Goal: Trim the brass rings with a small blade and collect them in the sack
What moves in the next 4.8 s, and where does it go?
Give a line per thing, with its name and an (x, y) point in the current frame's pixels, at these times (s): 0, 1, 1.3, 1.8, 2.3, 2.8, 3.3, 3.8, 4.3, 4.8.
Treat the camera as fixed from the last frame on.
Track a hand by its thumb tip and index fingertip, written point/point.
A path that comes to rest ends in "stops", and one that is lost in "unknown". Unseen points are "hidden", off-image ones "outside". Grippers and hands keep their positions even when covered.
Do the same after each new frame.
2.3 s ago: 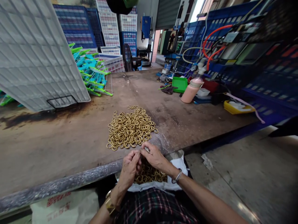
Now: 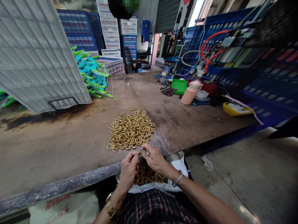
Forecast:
small metal blade: (147, 152) (143, 157) (143, 156) (151, 143) (152, 133) (149, 144) (147, 144) (146, 147) (146, 146) (142, 154)
handful of brass rings: hidden hidden hidden hidden (135, 168) (134, 159) (135, 161) (136, 162) (134, 164) (134, 165)
brass ring: (140, 153) (141, 156) (141, 156) (150, 160) hidden hidden hidden hidden hidden hidden
brass ring: hidden hidden hidden hidden hidden (145, 145) (139, 149) (139, 150) (138, 150) (138, 152)
left hand: (139, 153)/(139, 156) (139, 154)/(140, 159) (140, 154)/(140, 161) (146, 159)/(146, 167) (139, 156)/(139, 155) (137, 146)/(137, 146) (138, 149)/(139, 153) (139, 151)/(140, 156) (137, 151)/(137, 156) (137, 152)/(136, 157)
right hand: (142, 151)/(141, 153) (146, 160)/(142, 159) (147, 158)/(142, 156) (153, 146)/(150, 143) (151, 133)/(151, 134) (147, 144)/(144, 143) (141, 144)/(143, 153) (140, 147)/(142, 151) (140, 146)/(141, 152) (145, 157)/(140, 156)

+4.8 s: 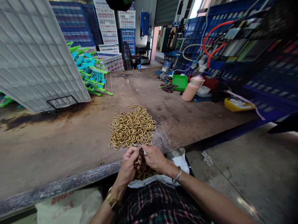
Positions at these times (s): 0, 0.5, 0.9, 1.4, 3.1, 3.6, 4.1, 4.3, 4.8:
small metal blade: (144, 152) (144, 153) (143, 152) (142, 153) (141, 129) (143, 145) (153, 147) (154, 145) (147, 137)
brass ring: hidden hidden hidden hidden hidden (138, 145) (145, 150) (148, 148) (141, 139)
right hand: (146, 154)/(141, 153) (146, 155)/(142, 153) (146, 154)/(141, 152) (145, 154)/(141, 152) (144, 132)/(139, 128) (141, 147)/(139, 146) (148, 149)/(148, 152) (148, 145)/(148, 149) (142, 136)/(141, 139)

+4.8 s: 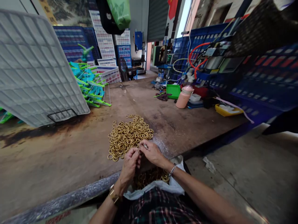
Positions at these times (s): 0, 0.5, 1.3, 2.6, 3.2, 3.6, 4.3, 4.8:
small metal blade: (145, 146) (144, 148) (142, 150) (143, 145) (141, 147) (141, 146) (140, 151) (143, 145)
left hand: (139, 150)/(140, 154) (138, 148)/(138, 151) (139, 149)/(138, 155) (135, 149)/(133, 149) (135, 148)/(135, 151) stops
right hand: (140, 146)/(139, 148) (144, 149)/(141, 148) (146, 150)/(143, 148) (138, 146)/(137, 149) (137, 145)/(136, 150) (136, 146)/(137, 149) (142, 153)/(139, 152) (145, 147)/(142, 146)

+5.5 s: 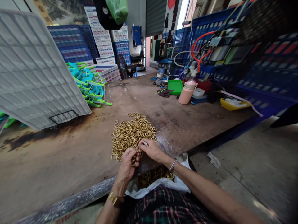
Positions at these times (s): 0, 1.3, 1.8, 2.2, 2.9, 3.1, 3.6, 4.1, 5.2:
small metal blade: (145, 143) (141, 146) (144, 142) (144, 147) (146, 145) (145, 153) (144, 154) (145, 151) (145, 148)
right hand: (140, 146)/(140, 149) (139, 147)/(139, 151) (139, 143)/(137, 145) (138, 148)/(136, 150) (142, 147)/(144, 151) (147, 153)/(145, 155) (147, 154)/(144, 154) (147, 152)/(144, 153) (140, 150)/(137, 154)

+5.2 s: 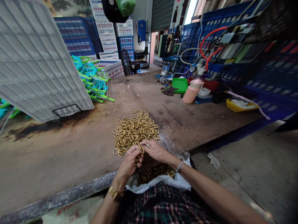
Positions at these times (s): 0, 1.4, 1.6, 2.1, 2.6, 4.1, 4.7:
small metal blade: (148, 145) (146, 144) (146, 144) (147, 145) (144, 151) (159, 149) (145, 142)
handful of brass rings: (137, 159) (137, 159) (138, 158) (137, 158) (137, 159) (144, 189) (149, 178)
left hand: (143, 149)/(141, 152) (141, 150)/(139, 152) (141, 151)/(139, 153) (140, 150)/(139, 152) (139, 150)/(138, 152) (148, 179)/(147, 181) (148, 172)/(148, 171)
right hand: (142, 146)/(139, 150) (140, 146)/(138, 146) (139, 146)/(139, 147) (145, 146)/(143, 149) (147, 150)/(144, 150) (155, 148)/(151, 148) (145, 143)/(145, 141)

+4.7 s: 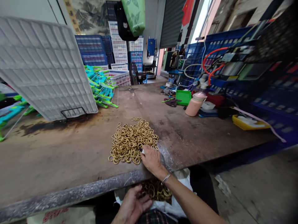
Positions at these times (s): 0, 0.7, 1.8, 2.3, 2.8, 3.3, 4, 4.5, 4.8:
small metal blade: (142, 151) (150, 149) (149, 155) (149, 152) (148, 156) (151, 159) (145, 168) (143, 169) (143, 162)
brass ring: hidden (146, 149) (141, 155) (141, 154) (141, 158) (143, 164) (141, 169) stops
left hand: (141, 186)/(142, 185) (154, 191)/(155, 183) (138, 155)/(137, 160) (140, 154)/(140, 154) (141, 159)/(142, 165) (142, 165)/(142, 169) (143, 168)/(141, 173) (140, 170)/(139, 174) (142, 173)/(143, 179)
right hand: (142, 153)/(142, 150) (147, 149)/(146, 149) (143, 157)/(144, 157) (143, 154)/(144, 155) (142, 156)/(144, 161) (145, 159)/(144, 164) (148, 171)/(143, 169) (146, 171)/(143, 170) (147, 165)/(142, 162)

